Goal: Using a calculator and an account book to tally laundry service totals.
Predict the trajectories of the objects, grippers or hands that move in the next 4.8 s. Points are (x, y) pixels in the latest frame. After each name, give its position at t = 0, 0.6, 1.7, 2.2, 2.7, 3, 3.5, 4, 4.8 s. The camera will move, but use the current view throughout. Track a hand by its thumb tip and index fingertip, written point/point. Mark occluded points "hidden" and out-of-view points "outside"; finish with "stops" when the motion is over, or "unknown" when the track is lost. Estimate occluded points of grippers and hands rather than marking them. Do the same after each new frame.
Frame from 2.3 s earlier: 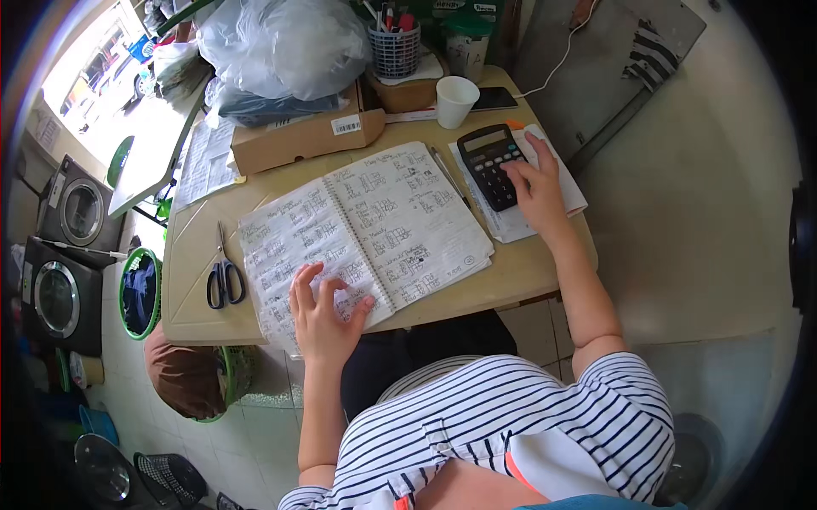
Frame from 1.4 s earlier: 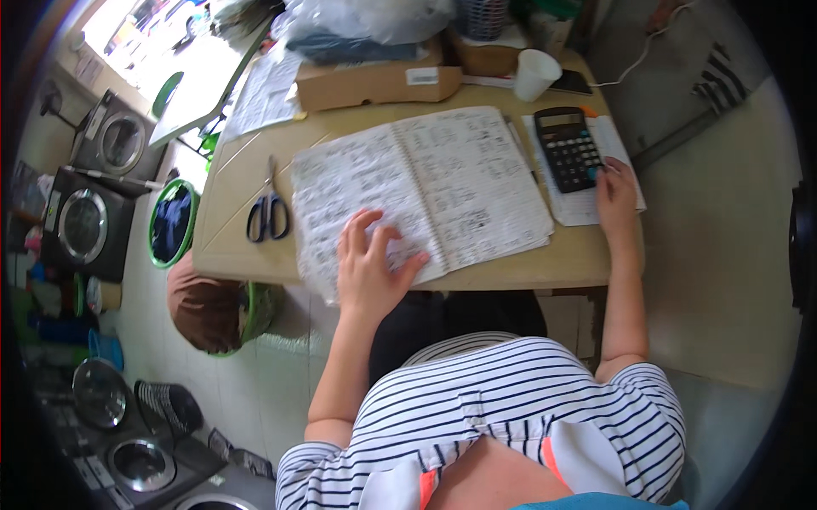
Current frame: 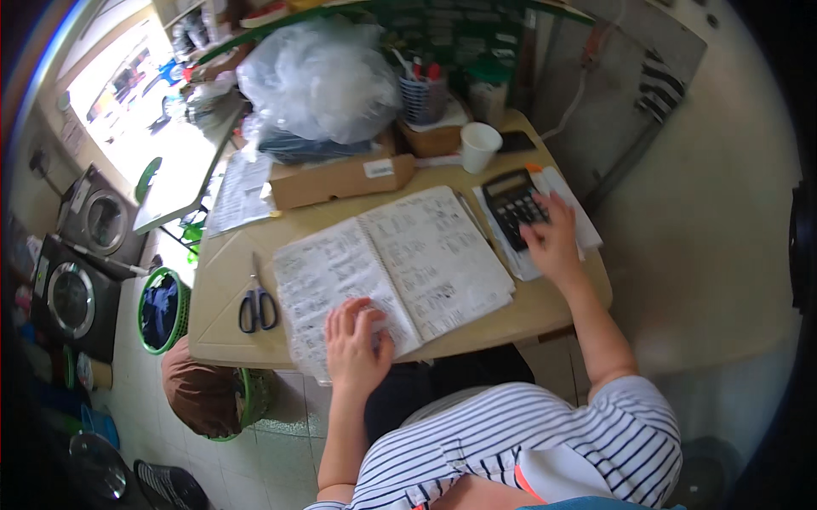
left hand: (382, 334)/(378, 317) (400, 301)/(382, 286) (398, 301)/(375, 272) (399, 294)/(380, 266) (438, 289)/(419, 263) stops
right hand: (525, 229)/(529, 233) (560, 221)/(558, 220) (553, 227)/(554, 230) stops

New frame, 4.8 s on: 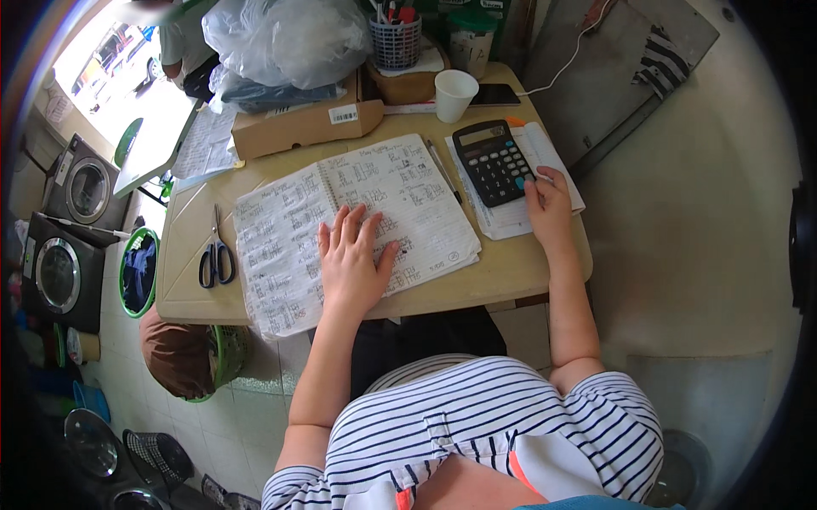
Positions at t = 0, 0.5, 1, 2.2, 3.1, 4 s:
right hand: (525, 182)/(526, 187) (516, 178)/(512, 174) (508, 179)/(502, 173) (522, 180)/(523, 185) (500, 192)/(498, 191) (527, 179)/(528, 185)

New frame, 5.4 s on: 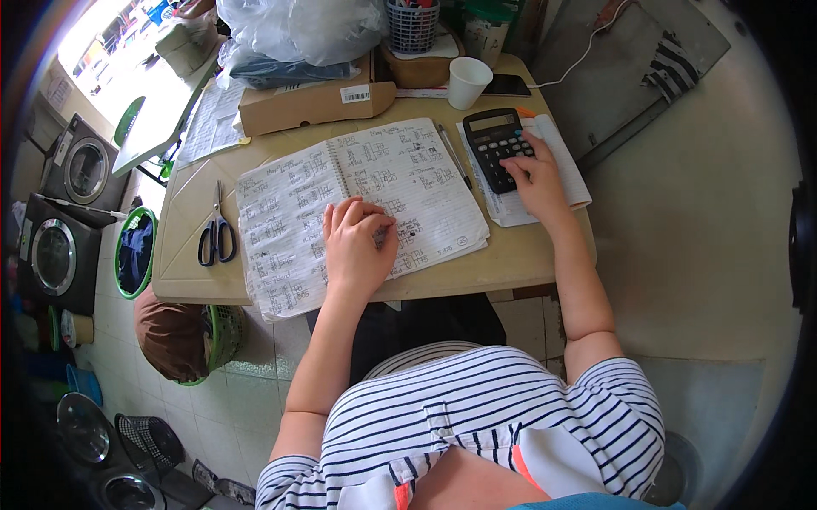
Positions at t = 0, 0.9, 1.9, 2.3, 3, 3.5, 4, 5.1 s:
left hand: (390, 225)/(388, 222) (386, 235)/(389, 228) (393, 244)/(388, 210) stops
right hand: (512, 162)/(510, 159) (532, 166)/(533, 172) (526, 169)/(528, 168) (497, 171)/(497, 166) (541, 167)/(537, 170) (537, 168)/(536, 174) (501, 165)/(500, 164) (536, 168)/(534, 173)

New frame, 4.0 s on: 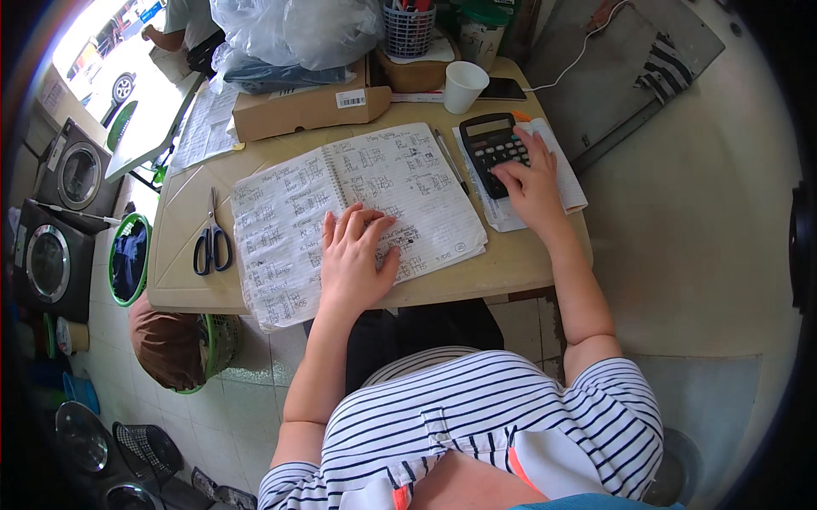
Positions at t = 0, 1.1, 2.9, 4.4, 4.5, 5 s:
right hand: (498, 170)/(497, 170) (532, 173)/(530, 178) (534, 176)/(533, 181) (530, 180)/(527, 181) (527, 178)/(527, 181) (510, 180)/(506, 175)

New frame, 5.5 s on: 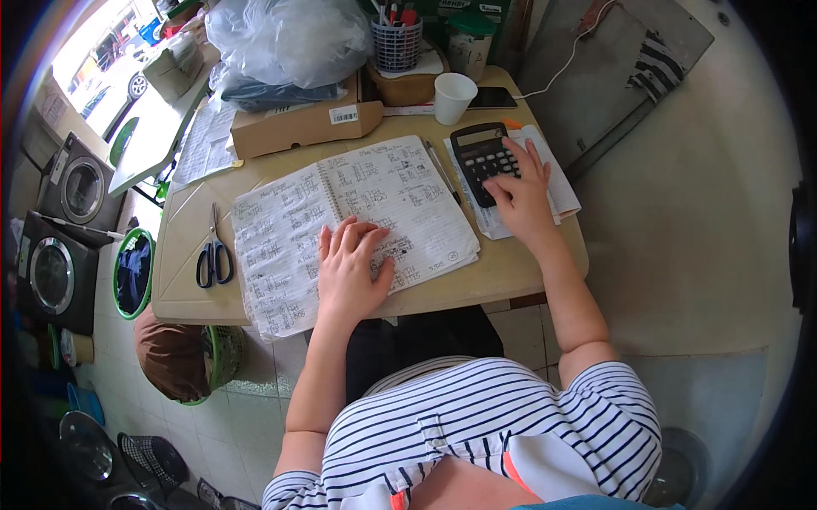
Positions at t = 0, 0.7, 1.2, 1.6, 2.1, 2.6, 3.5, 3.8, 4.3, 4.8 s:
left hand: (387, 259)/(382, 232) (390, 259)/(381, 231) (397, 262)/(382, 230) (398, 260)/(383, 230) (458, 251)/(435, 208) (440, 243)/(429, 206) (346, 247)/(323, 214) (290, 295)/(246, 274) (375, 271)/(371, 235) (355, 253)/(333, 222)
right hand: (488, 189)/(489, 190) (521, 185)/(524, 184) (524, 184)/(524, 182) (526, 183)/(525, 182) (524, 184)/(525, 183) (524, 186)/(525, 184) (522, 186)/(522, 186) (524, 187)/(524, 186) stops

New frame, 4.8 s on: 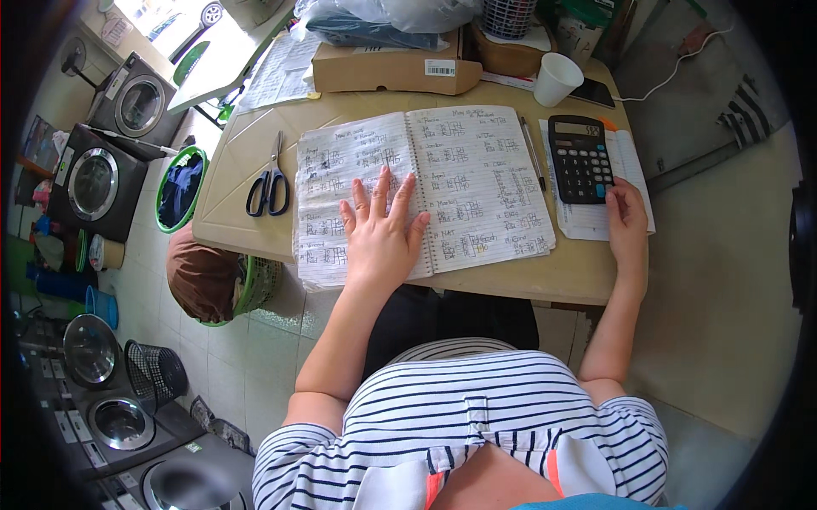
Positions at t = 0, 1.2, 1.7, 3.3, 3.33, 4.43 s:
left hand: (422, 215)/(406, 177) (395, 213)/(381, 179) (390, 213)/(378, 177) (391, 210)/(379, 176) (391, 210)/(379, 176) (398, 224)/(373, 193)
right hand: (609, 191)/(608, 190) (608, 191)/(607, 189) (607, 186)/(608, 177) (583, 194)/(584, 194) (586, 194)/(587, 194) (586, 192)/(583, 184)

